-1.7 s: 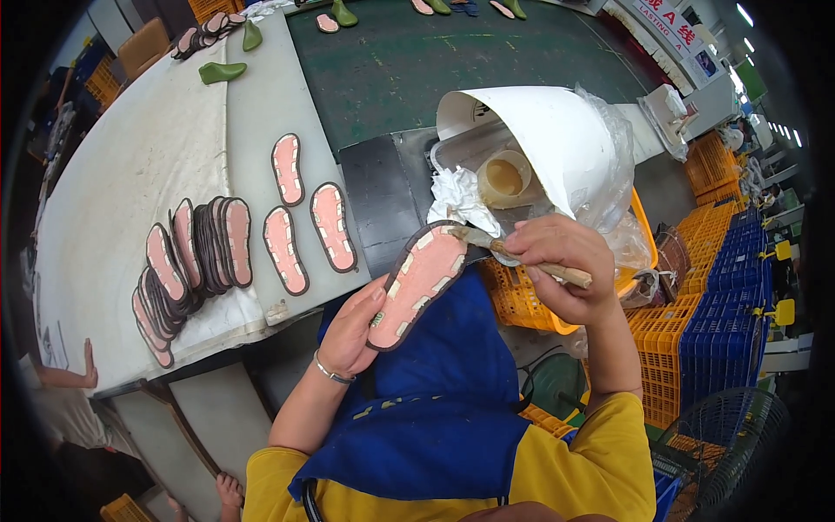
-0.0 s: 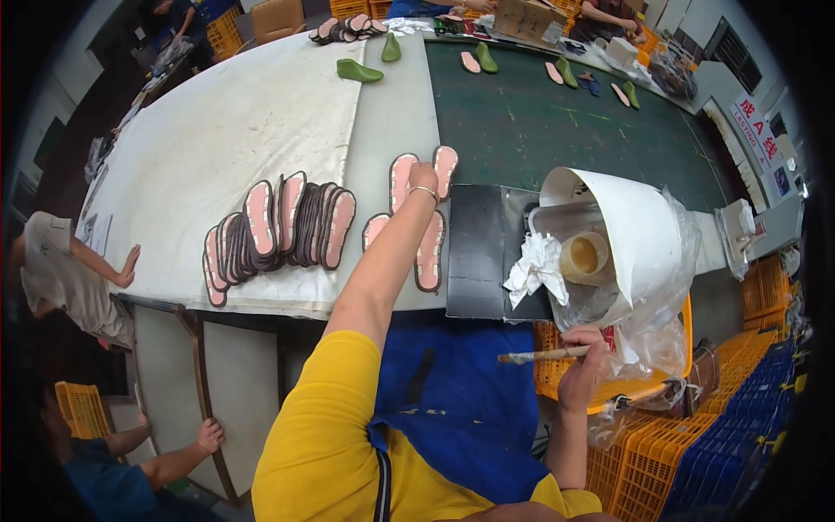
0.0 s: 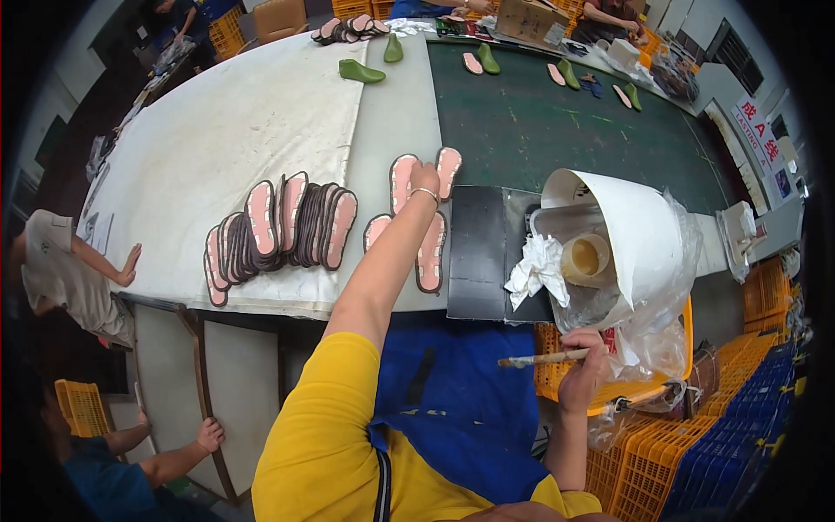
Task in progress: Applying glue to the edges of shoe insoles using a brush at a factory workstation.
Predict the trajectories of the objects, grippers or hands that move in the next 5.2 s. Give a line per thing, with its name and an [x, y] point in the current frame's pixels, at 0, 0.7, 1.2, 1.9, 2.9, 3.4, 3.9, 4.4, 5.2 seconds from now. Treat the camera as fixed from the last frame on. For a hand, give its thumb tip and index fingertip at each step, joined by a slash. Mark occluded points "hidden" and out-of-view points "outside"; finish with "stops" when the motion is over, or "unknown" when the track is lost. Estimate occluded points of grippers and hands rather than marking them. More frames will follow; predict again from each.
wooden-handled glue brush: [545, 358] [540, 329] [544, 330] [599, 310] [595, 277] [601, 286] [593, 291] [592, 304] [587, 309]
pink insole with dark edge: [261, 218] [261, 218] [261, 218] [261, 218] [264, 194] [467, 280] [480, 296] [488, 300] [492, 315]
left hand: [430, 165]/[429, 162] [463, 179]/[460, 152] [453, 171]/[442, 139] [311, 185]/[286, 177] [263, 201]/[257, 188] [447, 263]/[477, 262] [463, 282]/[487, 282] [472, 283]/[497, 284] [475, 301]/[501, 304]
right hand: [600, 343]/[569, 342] [585, 321]/[558, 321] [595, 321]/[569, 323] [603, 330]/[606, 318] [607, 287]/[599, 279] [600, 297]/[606, 288] [600, 299]/[600, 295] [617, 312]/[605, 306] [612, 317]/[601, 307]

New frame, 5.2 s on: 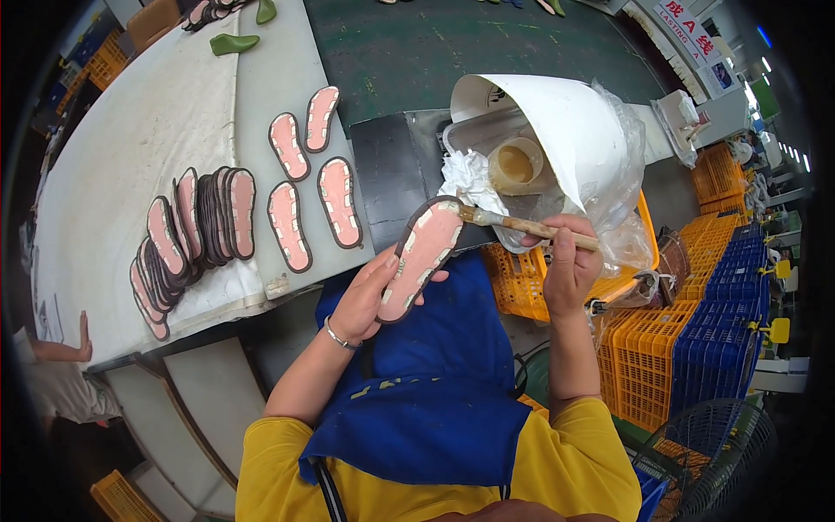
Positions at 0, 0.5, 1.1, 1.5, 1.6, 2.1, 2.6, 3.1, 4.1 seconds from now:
wooden-handled glue brush: [528, 227] [528, 225] [502, 272] [515, 252] [510, 264] [507, 252] [483, 292] [459, 311] [450, 327]
right hand: [562, 231]/[546, 221] [555, 223]/[543, 216] [510, 282]/[512, 269] [523, 261]/[527, 254] [518, 269]/[521, 264] [525, 255]/[523, 243] [494, 296]/[493, 288] [452, 330]/[461, 311] [449, 336]/[452, 318]

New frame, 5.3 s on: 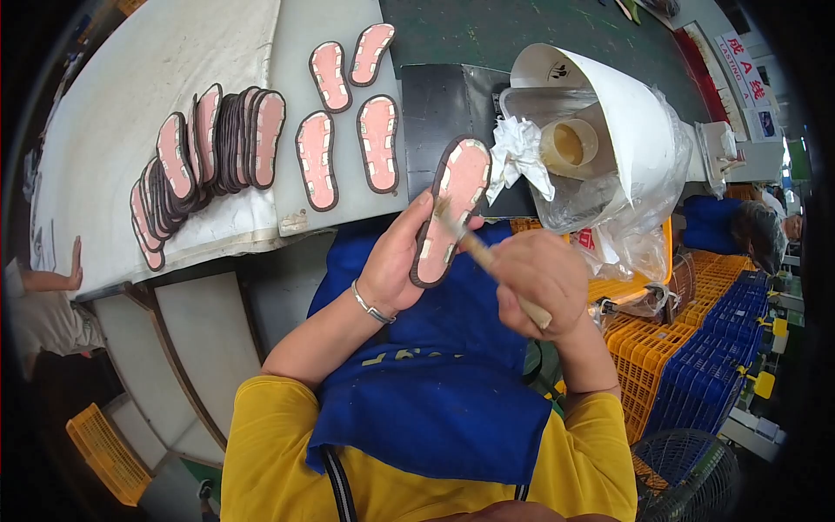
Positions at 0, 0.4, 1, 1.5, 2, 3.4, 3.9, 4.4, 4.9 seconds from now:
wooden-handled glue brush: [491, 262] [514, 238] [573, 165] [580, 190] [576, 192] [598, 195] [639, 266] [735, 357] [659, 276]
pink insole with dark edge: [451, 210] [471, 213] [496, 200] [501, 195] [498, 205] [482, 211] [332, 139] [388, 140] [459, 188]
left hand: [424, 194]/[463, 189] [433, 200]/[466, 193] [447, 190]/[481, 190] [456, 187]/[481, 176] [461, 200]/[490, 191] [442, 201]/[475, 192] [302, 144]/[332, 120] [355, 145]/[371, 128] [433, 183]/[443, 170]
right hand: [498, 280]/[499, 260] [518, 251]/[519, 236] [575, 170]/[579, 161] [599, 197]/[590, 191] [609, 203]/[595, 191] [630, 210]/[617, 197] [674, 236]/[659, 250] [738, 331]/[730, 339] [673, 258]/[662, 266]

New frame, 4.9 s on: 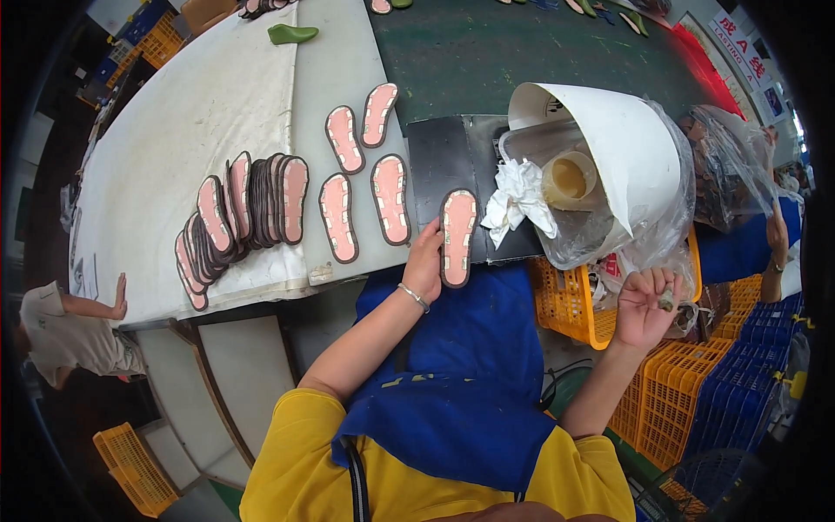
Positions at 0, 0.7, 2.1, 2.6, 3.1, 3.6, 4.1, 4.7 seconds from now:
wooden-handled glue brush: [667, 298] [620, 230] [582, 231] [560, 243] [566, 255] [563, 267] [518, 307] [540, 283]
pink insole with dark edge: [457, 238] [440, 225] stops
pink insole with dark edge: [214, 214] [212, 209] [450, 234] [462, 261] stops
left hand: [442, 232]/[452, 219] [233, 205]/[208, 199] [425, 220]/[461, 217] [434, 247]/[467, 240] [433, 253]/[469, 246] [428, 253]/[464, 245] [427, 250]/[464, 241] [433, 251]/[469, 246]
right hand: [681, 276]/[669, 287] [653, 257]/[643, 238] [615, 237]/[602, 231] [602, 252]/[581, 236] [594, 262]/[580, 248] [584, 265]/[577, 258] [530, 319]/[525, 303] [567, 278]/[556, 272]

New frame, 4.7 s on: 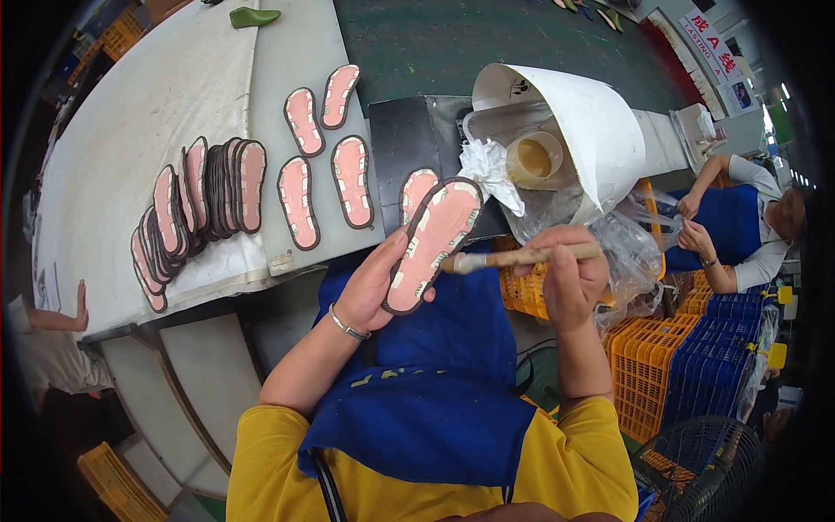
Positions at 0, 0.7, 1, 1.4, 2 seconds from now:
wooden-handled glue brush: [519, 257] [501, 290] [481, 299] [480, 290] [575, 198]
pink insole with dark edge: [433, 245] [432, 247] [430, 245] [428, 240] [391, 209]
left hand: [403, 230]/[440, 224] [400, 228]/[439, 222] [400, 226]/[438, 218] [399, 220]/[437, 211] [360, 193]/[401, 180]
right hand: [547, 250]/[535, 245] [500, 304]/[504, 287] [486, 303]/[490, 289] [477, 306]/[483, 289] [571, 202]/[578, 192]

